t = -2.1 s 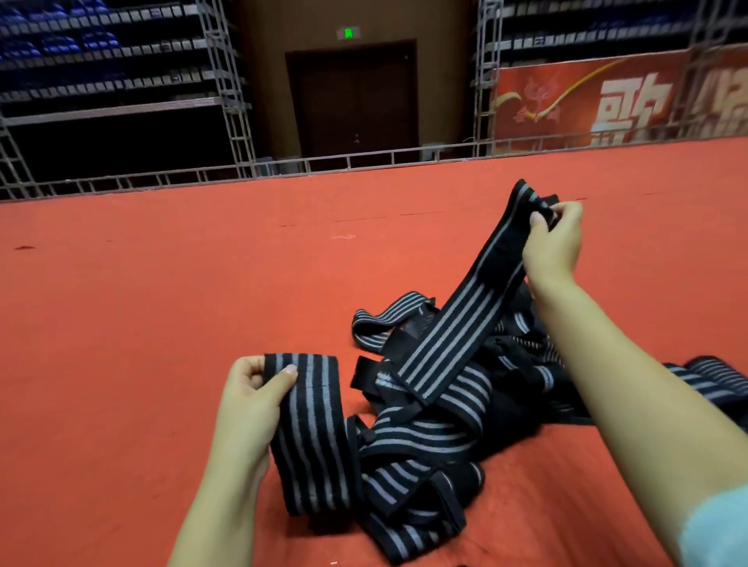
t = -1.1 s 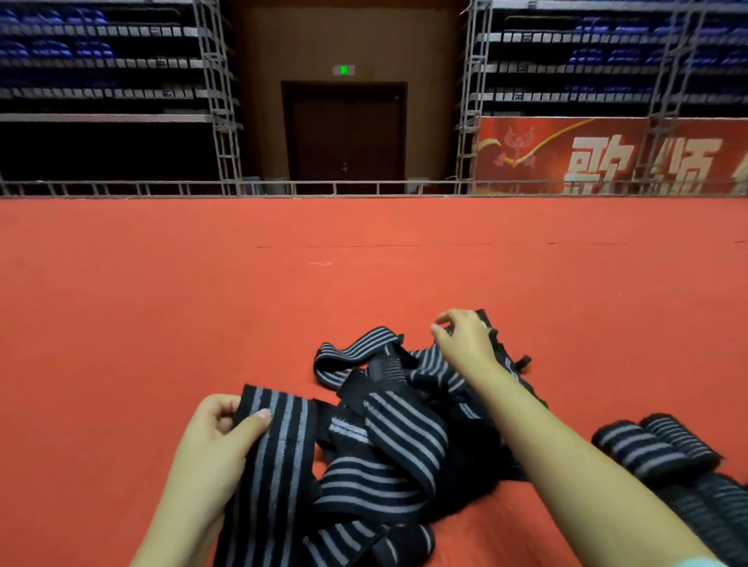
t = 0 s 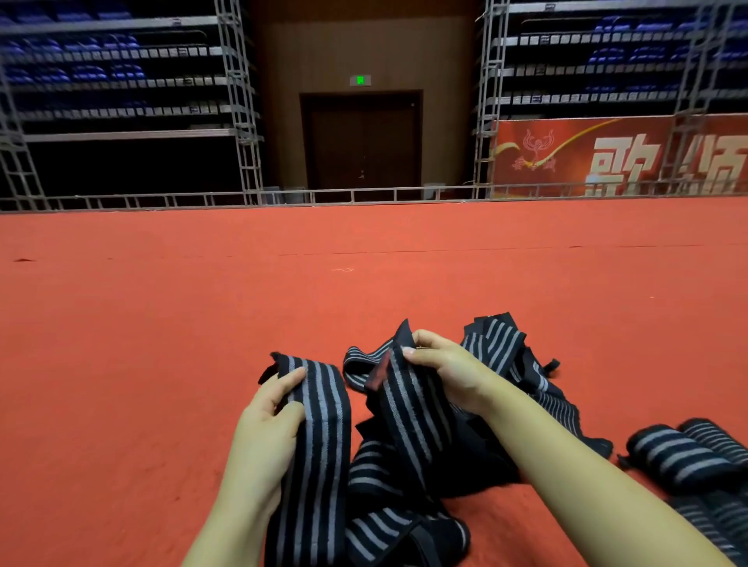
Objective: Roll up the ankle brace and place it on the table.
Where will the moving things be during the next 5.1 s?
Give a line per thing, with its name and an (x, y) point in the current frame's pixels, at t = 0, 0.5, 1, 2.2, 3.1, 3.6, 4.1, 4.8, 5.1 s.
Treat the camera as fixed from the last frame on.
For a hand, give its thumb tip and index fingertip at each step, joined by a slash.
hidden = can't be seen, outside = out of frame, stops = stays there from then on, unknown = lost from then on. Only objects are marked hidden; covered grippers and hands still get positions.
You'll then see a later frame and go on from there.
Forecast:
black ankle wrap with grey stripes: (316, 450) (312, 448) (273, 421) (294, 553) (304, 556) (277, 483) (306, 443) (306, 537) (302, 517)
black ankle wrap with grey stripes: (415, 409) (370, 400) (297, 456) (312, 530) (309, 525) (314, 408) (304, 382) (329, 414) (336, 401)
left hand: (296, 407)/(312, 364) (317, 371)/(323, 351) (262, 350)/(278, 361) (329, 402)/(343, 385) (319, 384)/(336, 373) (305, 293)/(294, 278) (312, 333)/(259, 267) (353, 404)/(313, 327) (349, 427)/(324, 357)
right hand: (399, 354)/(400, 357) (375, 322)/(382, 326) (329, 362)/(329, 378) (343, 395)/(341, 408) (334, 385)/(351, 408) (352, 340)/(395, 289) (350, 284)/(386, 242) (374, 276)/(398, 231) (383, 270)/(417, 236)

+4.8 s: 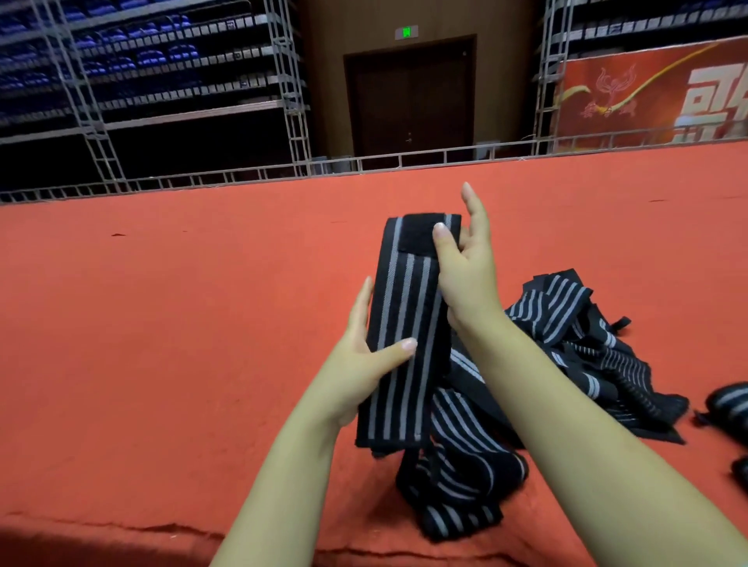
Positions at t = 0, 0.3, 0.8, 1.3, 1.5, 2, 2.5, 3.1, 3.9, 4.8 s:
black ankle wrap with grey stripes: (380, 448) (375, 434) (358, 357) (367, 405) (355, 409) (371, 385) (356, 393) (352, 392) (360, 418) (379, 400)
black ankle wrap with grey stripes: (409, 327) (412, 321) (398, 356) (406, 384) (399, 391) (439, 342) (520, 283) (471, 321) stops
black ankle wrap with grey stripes: (462, 468) (462, 468) (462, 468) (462, 468) (462, 468) (462, 468) (462, 468) (450, 473) (459, 412) (428, 386)
left hand: (418, 341)/(378, 274) (414, 362)/(389, 301) (327, 295)/(346, 293) (390, 368)/(355, 302) (391, 379)/(369, 326) (361, 345)/(360, 322) (344, 355)/(344, 328) (341, 357)/(339, 325) (343, 370)/(343, 332) (384, 365)/(381, 332)
right hand: (436, 222)/(461, 176) (445, 218)/(479, 183) (408, 320)/(398, 281) (423, 348)/(426, 330) (417, 378)/(414, 335) (467, 324)/(470, 332) (574, 209)/(578, 214) (444, 442)/(452, 431) (457, 406)/(447, 374) (421, 369)/(428, 336)

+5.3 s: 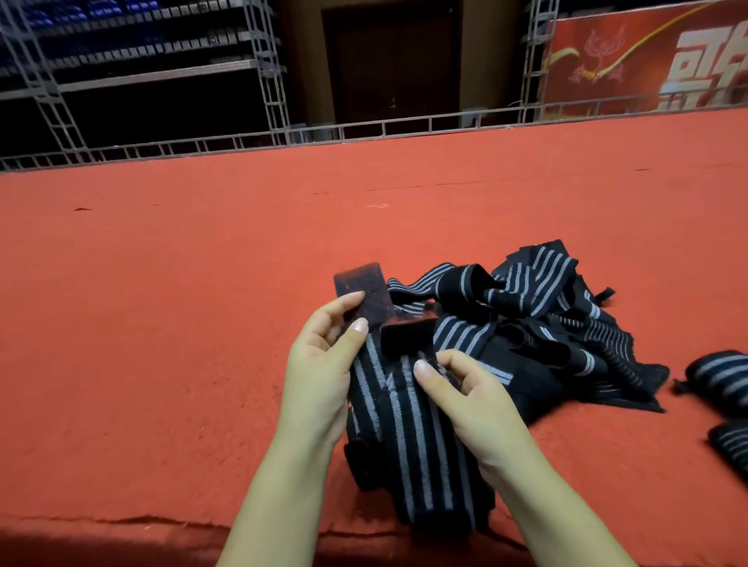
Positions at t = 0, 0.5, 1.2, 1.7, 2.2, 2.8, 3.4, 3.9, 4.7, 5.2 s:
black ankle wrap with grey stripes: (367, 392) (354, 381) (384, 440) (397, 457) (392, 454) (387, 458) (384, 467) (377, 426) (397, 479) (381, 422)
black ankle wrap with grey stripes: (427, 433) (439, 444) (421, 437) (434, 448) (431, 445) (430, 449) (432, 349) (394, 332) (407, 372) (418, 323)
left hand: (363, 321)/(364, 294) (317, 331)/(303, 294) (392, 347)/(372, 303) (400, 352)/(411, 343) (401, 346)/(416, 340) (414, 351)/(414, 349) (423, 367)/(389, 291) (363, 251)/(342, 192) (416, 331)/(344, 256) (396, 381)/(363, 303)
right hand: (406, 369)/(411, 375) (434, 369)/(426, 348) (419, 351)/(429, 341) (434, 346)/(429, 345) (422, 346)/(422, 350) (418, 353)/(421, 351) (448, 241)/(456, 260) (408, 320)/(460, 239) (414, 282)/(400, 258) (454, 241)/(463, 213)

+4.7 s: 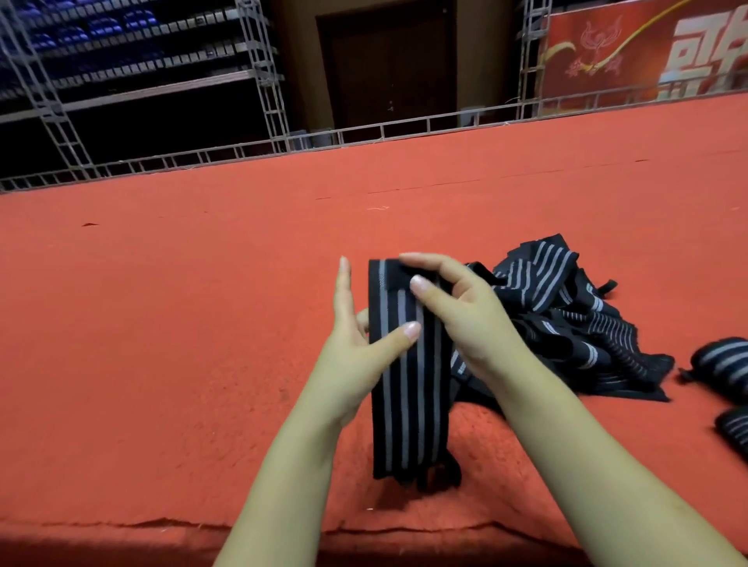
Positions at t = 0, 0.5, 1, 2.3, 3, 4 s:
black ankle wrap with grey stripes: (403, 474) (387, 420) (363, 391) (382, 390) (365, 379) (364, 384)
black ankle wrap with grey stripes: (409, 368) (420, 320) (383, 362) (492, 406) (451, 337) (451, 337)
black ankle wrap with thin stripes: (407, 296) (407, 296) (407, 296) (407, 296) (407, 296) (373, 208)
left hand: (417, 329)/(344, 258) (400, 378)/(365, 304) (334, 296)/(369, 299) (362, 346)/(364, 291) (337, 339)/(325, 289) (333, 338)/(330, 313)
right hand: (413, 281)/(398, 258) (452, 239)/(459, 211) (389, 343)/(390, 282) (549, 331)/(561, 340) (395, 261)/(407, 241) (408, 187)/(400, 180)

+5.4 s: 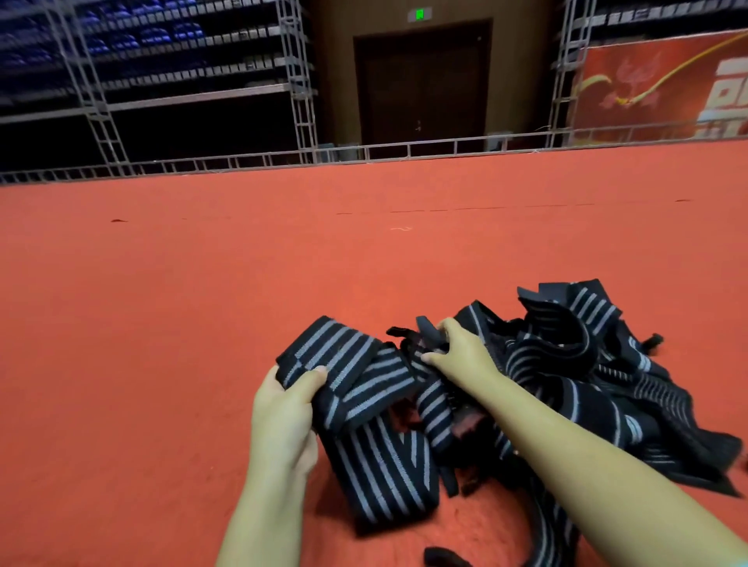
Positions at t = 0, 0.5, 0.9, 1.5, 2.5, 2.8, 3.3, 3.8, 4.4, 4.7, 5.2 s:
black ankle wrap with grey stripes: (374, 468) (372, 450) (370, 434) (368, 408) (417, 542) (419, 489) (417, 438) (417, 513) (425, 560) (427, 565) (405, 566)
black ankle wrap with grey stripes: (345, 368) (392, 389) (433, 407) (499, 436) (485, 495) (481, 496) (498, 497) (482, 492) (486, 506) (489, 511) (469, 511)
right hand: (422, 352)/(439, 338) (440, 317)/(457, 289) unknown

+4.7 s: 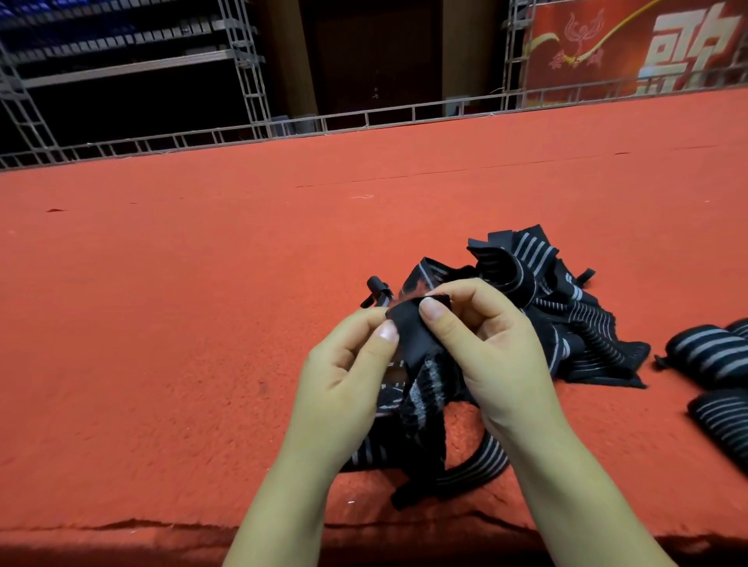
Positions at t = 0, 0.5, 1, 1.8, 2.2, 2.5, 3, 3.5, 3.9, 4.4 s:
black ankle wrap with grey stripes: (374, 438) (353, 437) (355, 419) (333, 373) (334, 365) (339, 326) (347, 295) (355, 296) (364, 311) (363, 310)
black ankle wrap with grey stripes: (423, 392) (404, 390) (388, 306) (369, 226) (389, 260) (397, 263) (384, 269) (390, 274) (399, 285) (404, 297)
left hand: (399, 324)/(422, 319) (394, 316)/(401, 325) (388, 266)/(314, 184) (374, 251)/(288, 147) (360, 259)/(310, 169) (353, 262)/(336, 230) (371, 316)/(372, 304) (375, 325)/(367, 279) (372, 345)/(338, 284) (378, 362)/(370, 309)
right hand: (417, 304)/(421, 310) (413, 306)/(405, 311) (432, 196)/(411, 168) (401, 125)/(457, 81) (379, 202)/(374, 161) (388, 187)/(380, 150) (410, 167)/(404, 150) (430, 166)/(422, 153) (429, 170)/(431, 162) (413, 196)/(417, 154)

